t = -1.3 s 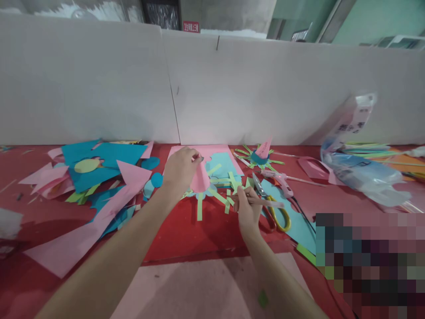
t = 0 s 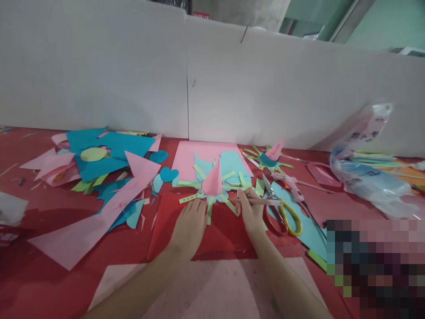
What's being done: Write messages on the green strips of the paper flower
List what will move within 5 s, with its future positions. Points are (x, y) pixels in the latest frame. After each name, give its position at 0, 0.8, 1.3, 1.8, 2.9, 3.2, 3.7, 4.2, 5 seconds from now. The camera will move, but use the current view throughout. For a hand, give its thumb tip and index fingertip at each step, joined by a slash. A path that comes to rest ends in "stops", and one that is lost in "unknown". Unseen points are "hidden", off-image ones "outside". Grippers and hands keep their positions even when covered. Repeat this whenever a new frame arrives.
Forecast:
pink pen: (259, 201) (241, 218) (243, 219) (246, 205) (235, 199) stops
left hand: (205, 213)/(209, 207) (203, 222)/(213, 215) (208, 231)/(219, 216) stops
right hand: (240, 190)/(243, 202) (229, 199)/(226, 195) (230, 199)/(228, 194) (223, 195)/(226, 204) (221, 193)/(225, 202) stops

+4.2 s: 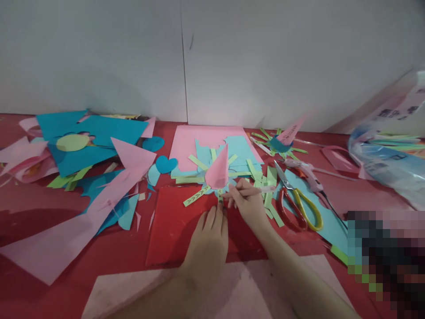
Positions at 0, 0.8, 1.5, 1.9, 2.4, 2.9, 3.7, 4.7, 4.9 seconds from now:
pink pen: (250, 191) (251, 192) (254, 193) (254, 193) (255, 194) (252, 195) (251, 195) (241, 206) (239, 207)
left hand: (218, 230)/(225, 211) (218, 231)/(225, 212) (226, 237)/(226, 221) (239, 246)/(226, 220) (239, 249)/(226, 219) (239, 247)/(226, 218) stops

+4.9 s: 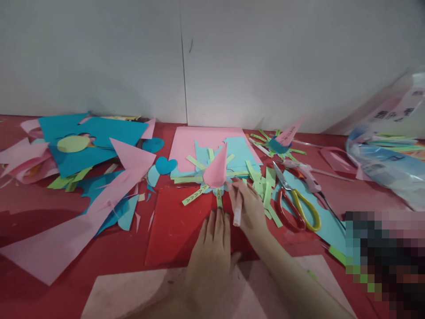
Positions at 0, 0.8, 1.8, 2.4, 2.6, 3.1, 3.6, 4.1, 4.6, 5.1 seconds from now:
pink pen: (238, 207) hidden (255, 195) (250, 197) (250, 198) (251, 198) (253, 199) stops
left hand: (238, 246)/(228, 217) (239, 246)/(225, 218) (238, 247)/(225, 221) stops

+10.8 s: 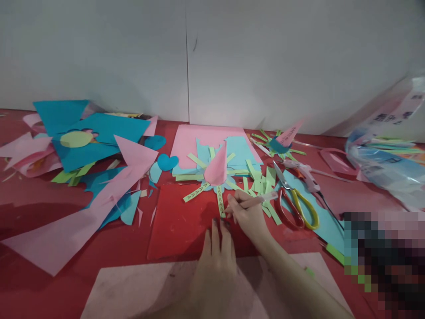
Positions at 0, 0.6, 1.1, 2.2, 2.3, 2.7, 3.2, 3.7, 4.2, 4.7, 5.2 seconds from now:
paper flower with pink cone, light blue base and green strips: (216, 172) (216, 172) (216, 172) (220, 165) (221, 164) (219, 167) (218, 173) stops
pink pen: (252, 202) (251, 202) (273, 197) (305, 189) (305, 189) (303, 188) (302, 189) (290, 190) (272, 193) (265, 187) (258, 193)
left hand: (228, 253)/(229, 232) (228, 252)/(228, 230) (233, 243)/(229, 227) (234, 137)/(227, 143) (233, 134)/(228, 140) (233, 138)/(230, 144) (223, 139)/(226, 135) (201, 188)/(217, 184) (235, 234)/(232, 215) (235, 241)/(231, 218) (235, 241)/(230, 221)
right hand: (228, 196)/(234, 211) (228, 198)/(236, 211) (248, 185)/(254, 201) (279, 175)/(279, 190) (279, 175)/(280, 190) (277, 176)/(276, 189) (275, 176)/(275, 189) (269, 178)/(269, 192) (248, 182)/(248, 196) (245, 176)/(243, 189) (235, 183)/(239, 194)

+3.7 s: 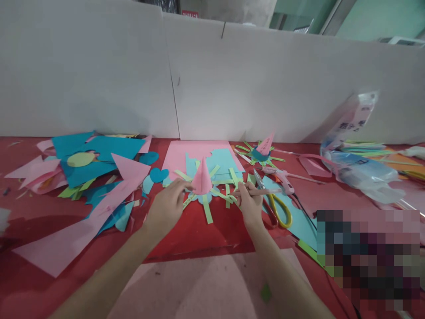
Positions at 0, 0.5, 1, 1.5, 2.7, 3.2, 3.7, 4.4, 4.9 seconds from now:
pink pen: (256, 192) (241, 196) (237, 191) (230, 196) (226, 197) stops
left hand: (181, 195)/(195, 191) (213, 234)/(213, 218) (213, 240)/(212, 220) (214, 241)/(212, 224) (216, 239)/(208, 217) stops
right hand: (240, 183)/(241, 195) (222, 187)/(223, 199) (221, 183)/(221, 194) (212, 189)/(216, 199) stops

